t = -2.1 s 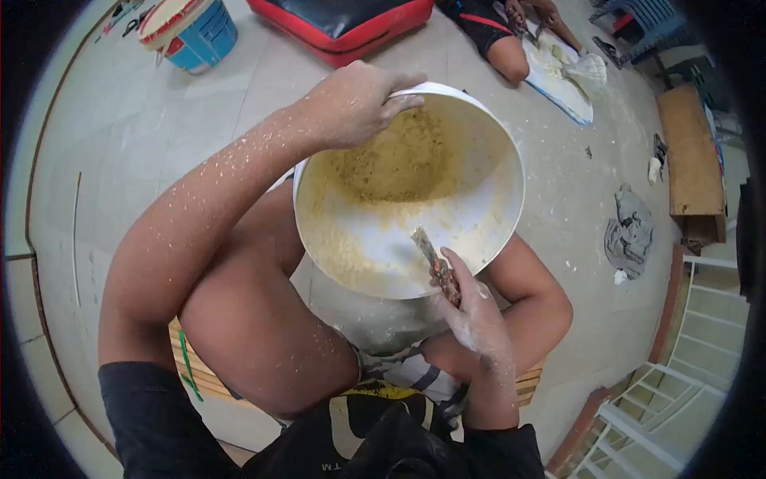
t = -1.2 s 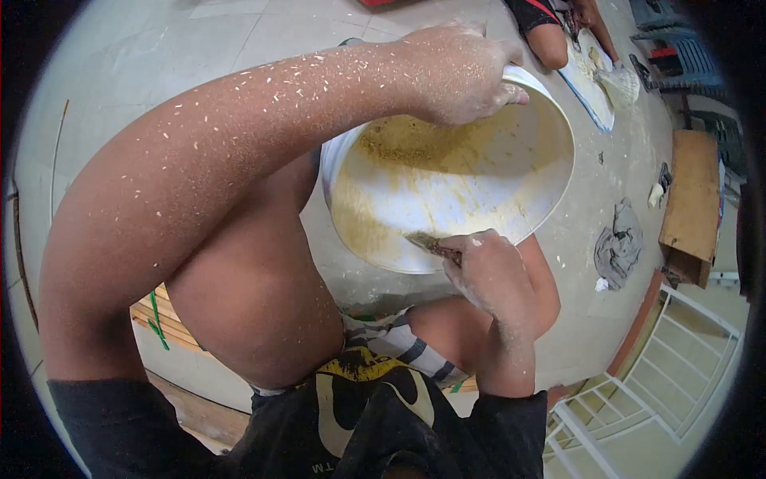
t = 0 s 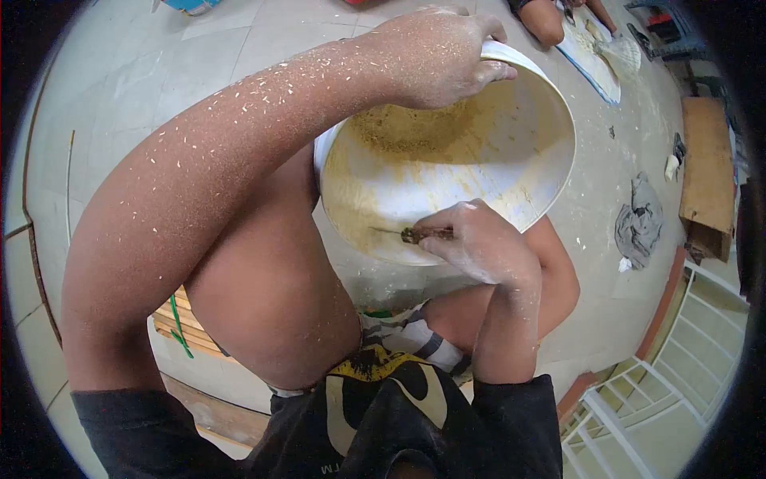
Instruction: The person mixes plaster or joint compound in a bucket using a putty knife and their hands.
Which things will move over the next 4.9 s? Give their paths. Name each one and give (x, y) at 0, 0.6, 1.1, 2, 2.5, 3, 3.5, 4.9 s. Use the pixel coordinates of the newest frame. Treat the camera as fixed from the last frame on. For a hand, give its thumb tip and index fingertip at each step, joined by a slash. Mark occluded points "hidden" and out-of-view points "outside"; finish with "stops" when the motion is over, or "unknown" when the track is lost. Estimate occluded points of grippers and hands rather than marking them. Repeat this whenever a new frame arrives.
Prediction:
white plastic bucket with yellow residue: (445, 156) (449, 155) (461, 155) (469, 161) (468, 162) (476, 165) (475, 164) (455, 144)
small putty knife: (410, 235) (402, 220) (404, 236) (415, 262) (410, 235) (396, 214) (393, 193) (456, 215)
left hand: (504, 68)/(488, 35) (501, 73)/(488, 39) (521, 77)/(495, 43) (533, 78)/(504, 53) (531, 74)/(499, 54) (547, 87)/(518, 56) (542, 76)/(511, 53) (536, 71)/(506, 43)
right hand: (425, 241)/(419, 233) (420, 227)/(410, 217) (419, 244)/(415, 234) (434, 276)/(429, 268) (425, 248)/(418, 238) (411, 222)/(413, 218) (402, 210)/(406, 205) (486, 229)/(468, 211)

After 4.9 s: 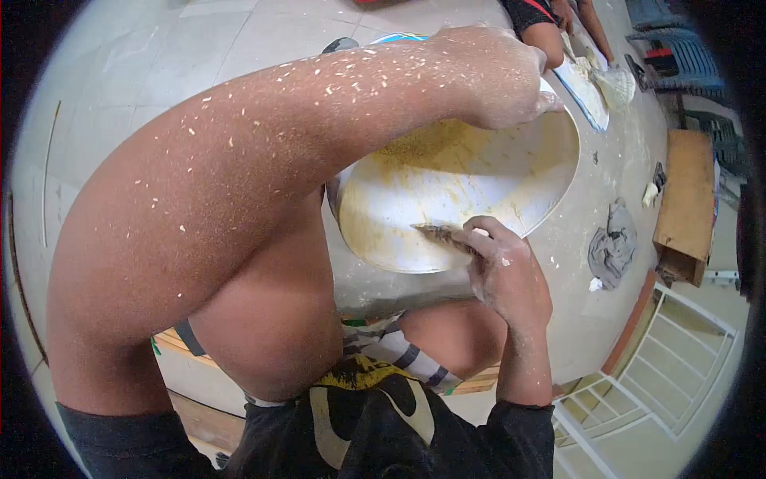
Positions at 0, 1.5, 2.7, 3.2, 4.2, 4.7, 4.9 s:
white plastic bucket with yellow residue: (455, 165) (454, 174) (459, 166) (461, 169) (472, 169) stops
small putty knife: (445, 235) (446, 226) (441, 181) (425, 184) (410, 177) (428, 180) (424, 188)
right hand: (474, 251)/(459, 231) (450, 229)/(453, 227) (444, 179)/(451, 172) (426, 189)/(433, 182) (409, 178)/(417, 171) (420, 186)/(430, 178) (422, 195)/(432, 193)

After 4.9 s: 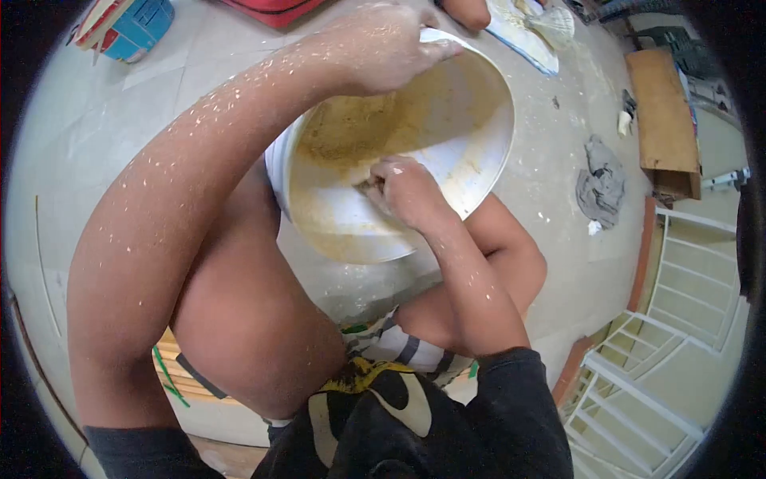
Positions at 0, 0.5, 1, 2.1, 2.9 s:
small putty knife: (372, 181) (459, 173) (453, 172) (422, 143) (421, 201)
left hand: (458, 49)/(431, 29) (454, 50)/(427, 32) (441, 50)/(416, 33) (447, 43)/(423, 23) (446, 46)/(409, 46)
right hand: (372, 188)/(382, 184) (480, 196)/(470, 178) (473, 184)/(458, 179) (432, 153)/(436, 146) (431, 203)/(442, 199)

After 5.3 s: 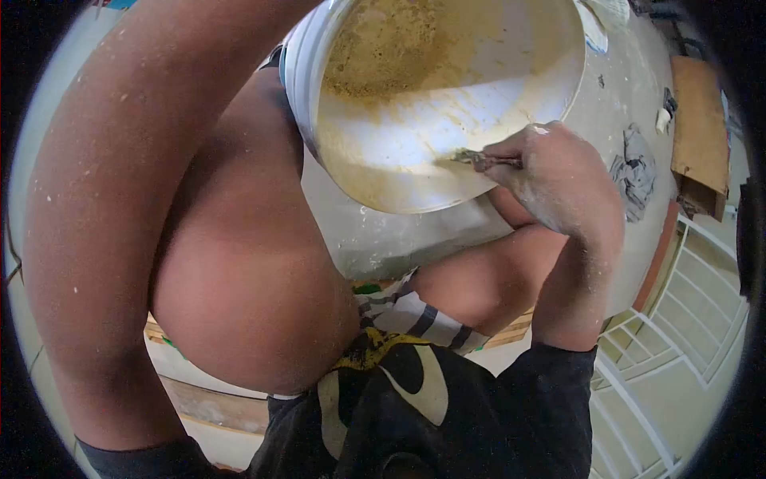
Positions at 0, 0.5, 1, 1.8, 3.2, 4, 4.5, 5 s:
white plastic bucket with yellow residue: hidden hidden (451, 93) (496, 79) (499, 84) (482, 80) (481, 71) (485, 70)
small putty knife: hidden hidden (436, 157) (446, 163) (514, 158) (503, 154) (472, 171) (473, 175)

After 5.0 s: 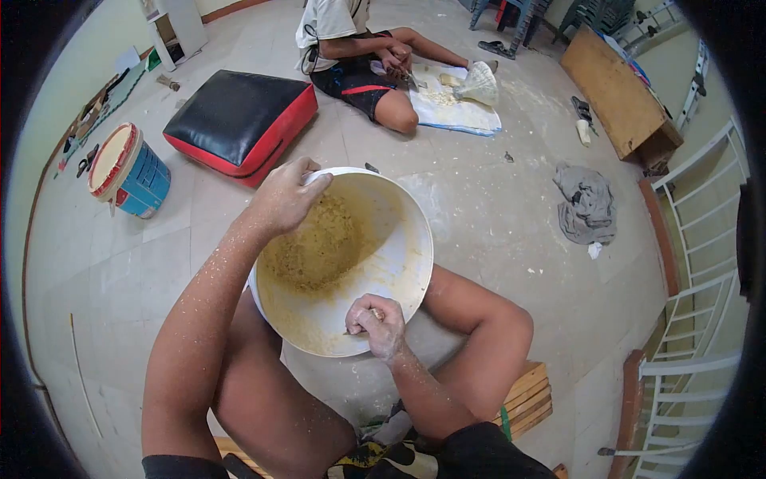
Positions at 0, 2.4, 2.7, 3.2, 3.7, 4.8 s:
small putty knife: (364, 322) (330, 338) (329, 337) (326, 338) (318, 336) (348, 320)
right hand: (353, 309)/(352, 320) (365, 332)/(357, 340) (356, 328)/(347, 334) (362, 324)/(353, 331) (358, 331)/(349, 342) (335, 315)/(345, 310)

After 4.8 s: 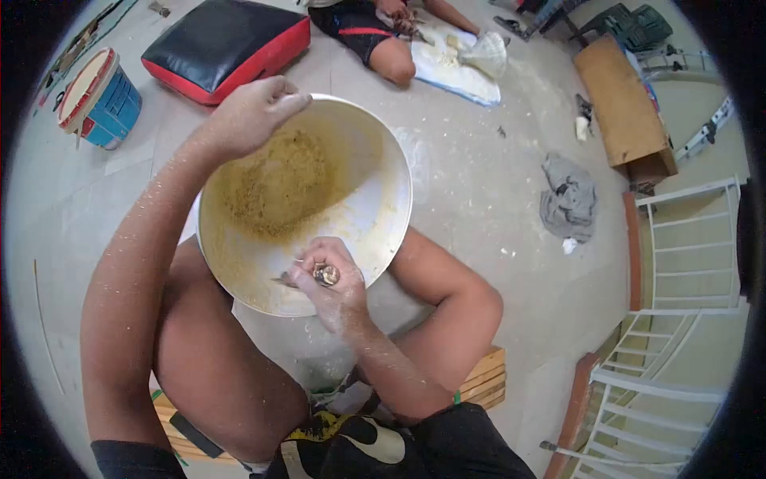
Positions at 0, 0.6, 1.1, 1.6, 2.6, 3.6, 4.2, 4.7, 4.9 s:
white plastic bucket with yellow residue: (305, 205) (295, 219) (300, 219) (310, 218) (298, 221) (316, 216) stops
small putty knife: (306, 277) (338, 276) (353, 245) (339, 223) (356, 197) (338, 194) (359, 193) (385, 191) (356, 174)
left hand: (302, 96)/(293, 100) (308, 105)/(288, 102) (317, 103)/(300, 112) (317, 107)/(308, 104) (314, 101)/(302, 107) (287, 129)/(301, 119) unknown
right hand: (292, 270)/(305, 265) (348, 293)/(355, 280) (351, 244)/(367, 239) (345, 230)/(360, 221) (364, 193)/(374, 189) (342, 201)/(353, 203) (355, 207)/(363, 207) (394, 221)/(401, 211) (363, 199)/(371, 192)

